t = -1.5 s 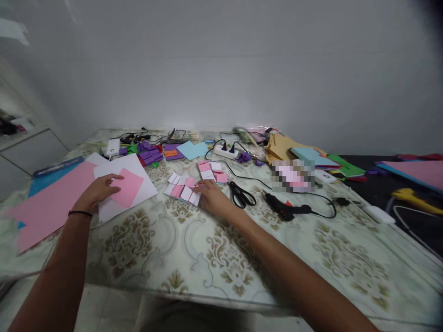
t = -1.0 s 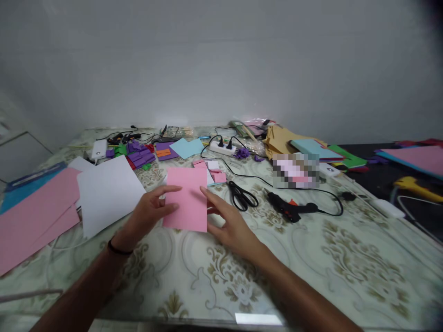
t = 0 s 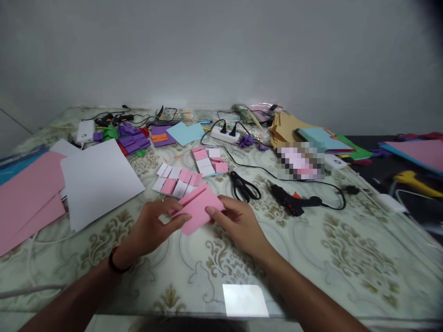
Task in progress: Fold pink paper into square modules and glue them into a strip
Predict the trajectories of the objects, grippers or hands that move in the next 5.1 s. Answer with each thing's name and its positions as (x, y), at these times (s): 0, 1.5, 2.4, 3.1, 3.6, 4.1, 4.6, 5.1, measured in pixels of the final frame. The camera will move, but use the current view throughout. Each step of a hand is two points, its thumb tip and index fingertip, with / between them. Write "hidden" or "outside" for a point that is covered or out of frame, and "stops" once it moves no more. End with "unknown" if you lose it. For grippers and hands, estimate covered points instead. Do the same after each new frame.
small pink paper sheet: (198, 208) (199, 198) (198, 202) (204, 203) (201, 233) (203, 235) (204, 236) (202, 243)
left hand: (188, 214)/(181, 218) (177, 210)/(179, 185) (180, 212)/(179, 221) (185, 211)/(185, 206) (196, 227)/(189, 238) (200, 229)/(195, 242) (200, 229)/(192, 239) (193, 220)/(193, 224)
right hand: (205, 207)/(208, 218) (211, 214)/(208, 192) (219, 209)/(211, 222) (215, 197)/(213, 189) (196, 217)/(195, 217) (197, 216)/(198, 217) (203, 208)/(207, 218) (201, 210)/(204, 221)

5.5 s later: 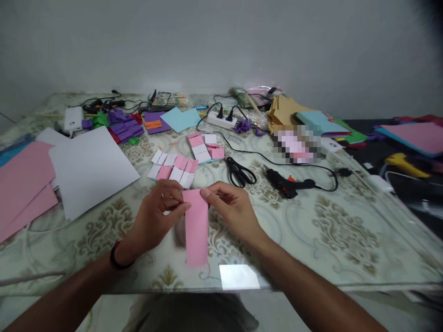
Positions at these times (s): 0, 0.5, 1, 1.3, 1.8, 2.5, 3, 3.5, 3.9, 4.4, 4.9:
small pink paper sheet: (197, 227) (194, 219) (195, 210) (191, 205) (190, 200) (190, 195) (188, 188) (185, 184) (181, 182) (183, 197) (191, 217)
left hand: (188, 203)/(184, 193) (189, 200)/(186, 207) (192, 207)/(188, 208) (189, 203)/(186, 203) (188, 203)/(182, 207) (189, 207)/(184, 206) (189, 208)/(184, 206) (187, 203)/(180, 201) (186, 197)/(182, 196) (180, 192)/(178, 190) (186, 205)/(184, 207)
right hand: (201, 189)/(203, 200) (196, 190)/(197, 198) (196, 190)/(200, 199) (193, 196)/(199, 204) (193, 197)/(201, 207) (192, 198)/(202, 207) (191, 199)/(205, 210) (190, 202)/(204, 218) (191, 203)/(206, 217) (197, 200)/(202, 209) (194, 211)/(197, 214)

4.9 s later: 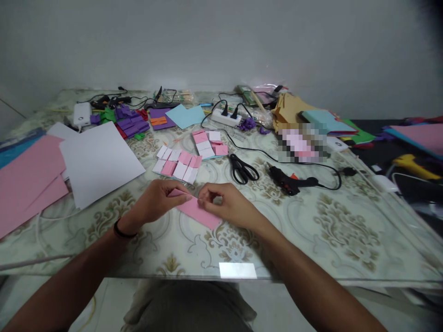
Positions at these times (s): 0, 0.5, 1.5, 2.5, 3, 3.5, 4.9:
small pink paper sheet: (195, 208) (176, 190) (194, 204) (195, 211) (196, 210) (196, 207) (196, 201)
left hand: (190, 197)/(189, 200) (169, 176)/(168, 179) (190, 199)/(191, 203) (190, 200)/(190, 204) (190, 199)/(190, 203) stops
right hand: (198, 203)/(200, 206) (206, 194)/(211, 199) (204, 201)/(202, 204) (253, 182)/(266, 166) (254, 181)/(273, 173) (203, 201)/(202, 204) (199, 200)/(201, 203)

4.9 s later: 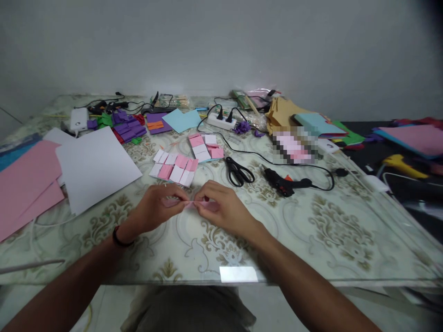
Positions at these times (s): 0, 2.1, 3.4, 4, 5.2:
small pink paper sheet: (192, 204) (198, 213) (188, 186) (180, 191) (186, 200)
left hand: (188, 202)/(188, 204) (188, 199)/(188, 201) (173, 181)/(174, 162) (183, 192)/(172, 157) (182, 192)/(175, 202)
right hand: (195, 203)/(197, 207) (194, 196)/(197, 200) (188, 205)/(191, 186) (190, 199)/(188, 185) (192, 217)/(189, 219)

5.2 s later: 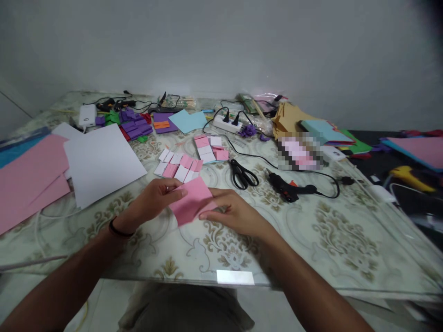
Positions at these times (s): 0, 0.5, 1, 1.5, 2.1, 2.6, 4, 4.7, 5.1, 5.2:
small pink paper sheet: (191, 200) (195, 196) (196, 202) (196, 200) (196, 201) (196, 200) (190, 187) (191, 201) (191, 216) (191, 218)
left hand: (187, 191)/(180, 201) (191, 194)/(185, 202) (192, 197)/(185, 206) (191, 193)/(184, 204) (192, 193)/(183, 203) (193, 194)/(185, 203) (183, 182)/(179, 190) (192, 195)/(190, 192) (192, 200)/(191, 204) (194, 203)/(194, 208)
right hand: (198, 217)/(193, 219) (200, 196)/(203, 184) (199, 195)/(202, 198) (206, 184)/(209, 198) (207, 183)/(206, 194) (206, 186)/(209, 200) (197, 196)/(202, 207) (207, 192)/(209, 201) (199, 204)/(199, 205) (199, 208)/(200, 209)

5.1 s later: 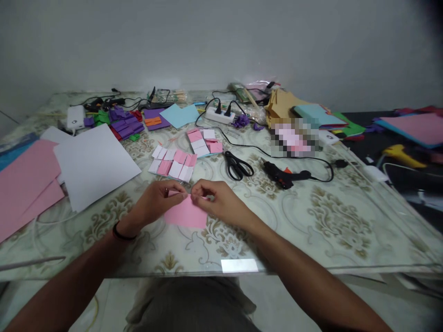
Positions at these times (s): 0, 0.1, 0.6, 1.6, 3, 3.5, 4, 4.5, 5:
small pink paper sheet: (187, 211) (187, 213) (173, 195) (196, 202) (188, 183) (194, 187) (186, 186) (190, 194) (190, 205)
left hand: (187, 195)/(186, 199) (189, 198)/(189, 203) (173, 182)/(171, 187) (174, 184)/(172, 185) (182, 183)/(179, 167) (184, 189)/(188, 173) (179, 184)/(177, 189) (154, 167)/(183, 187) (186, 200)/(190, 197)
right hand: (194, 199)/(194, 200) (194, 202)/(195, 203) (211, 184)/(212, 184) (203, 193)/(204, 193) (192, 188)/(204, 196) (198, 187)/(208, 192) (198, 189)/(197, 178) (216, 177)/(208, 186) (195, 200)/(194, 202)

